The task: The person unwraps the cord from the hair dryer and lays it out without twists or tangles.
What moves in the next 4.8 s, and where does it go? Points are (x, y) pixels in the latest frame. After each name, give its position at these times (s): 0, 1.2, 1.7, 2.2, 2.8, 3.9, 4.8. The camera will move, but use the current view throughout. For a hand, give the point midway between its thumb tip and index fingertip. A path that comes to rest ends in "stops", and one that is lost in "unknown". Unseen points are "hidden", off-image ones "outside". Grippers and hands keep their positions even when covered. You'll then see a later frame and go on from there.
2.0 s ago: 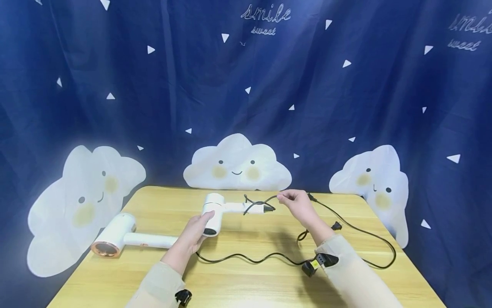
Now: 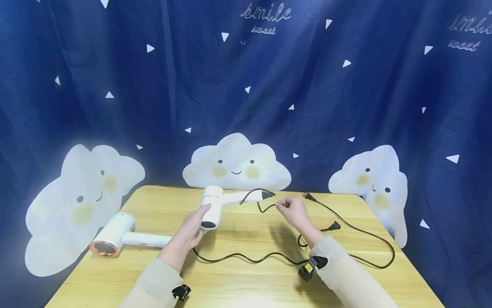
small white hair dryer: (216, 201) (211, 202) (212, 204) (213, 205) (213, 206) (202, 199) (179, 196)
black power cord of the small hair dryer: (270, 206) (269, 218) (274, 199) (277, 186) (282, 179) (288, 190) (288, 203)
left hand: (210, 207) (205, 209) (206, 212) (208, 214) (206, 214) (192, 205) (172, 201)
right hand: (276, 207) (275, 216) (279, 199) (283, 188) (291, 181) (296, 193) (299, 205)

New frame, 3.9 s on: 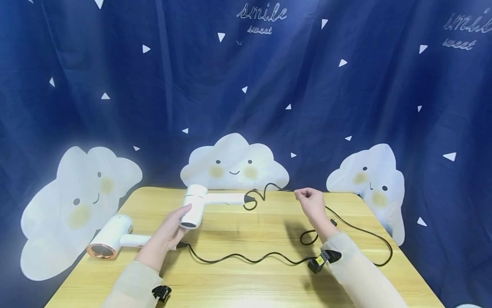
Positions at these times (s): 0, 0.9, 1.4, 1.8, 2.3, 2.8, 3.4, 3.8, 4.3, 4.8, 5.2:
small white hair dryer: (200, 200) (177, 198) (169, 197) (166, 194) (165, 197) (161, 202) (159, 204) stops
black power cord of the small hair dryer: (286, 190) (286, 203) (287, 206) (287, 208) (288, 211) (287, 215) (286, 223) (286, 226) stops
left hand: (190, 206) (170, 202) (163, 202) (160, 200) (158, 204) (155, 207) (149, 208) stops
right hand: (294, 193) (297, 205) (298, 207) (298, 209) (298, 212) (298, 215) (297, 223) (296, 226) stops

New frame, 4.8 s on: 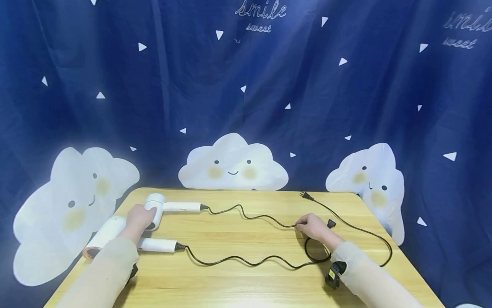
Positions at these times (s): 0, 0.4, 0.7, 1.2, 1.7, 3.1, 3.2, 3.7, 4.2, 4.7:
right hand: (295, 227) (297, 229) (298, 229) (301, 228) (308, 228) (324, 231) (323, 231) (318, 226) (323, 218) (326, 207)

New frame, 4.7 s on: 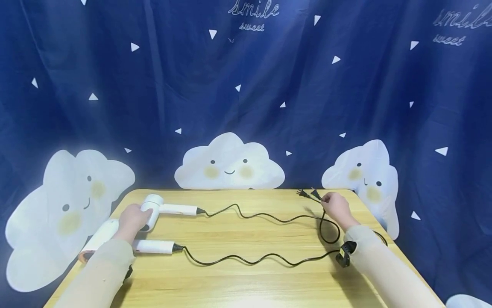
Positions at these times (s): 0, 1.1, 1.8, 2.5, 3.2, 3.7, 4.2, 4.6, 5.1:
right hand: (323, 204) (342, 203) (332, 207) (321, 213) (326, 215) (330, 224) (334, 223) (339, 222) (340, 222)

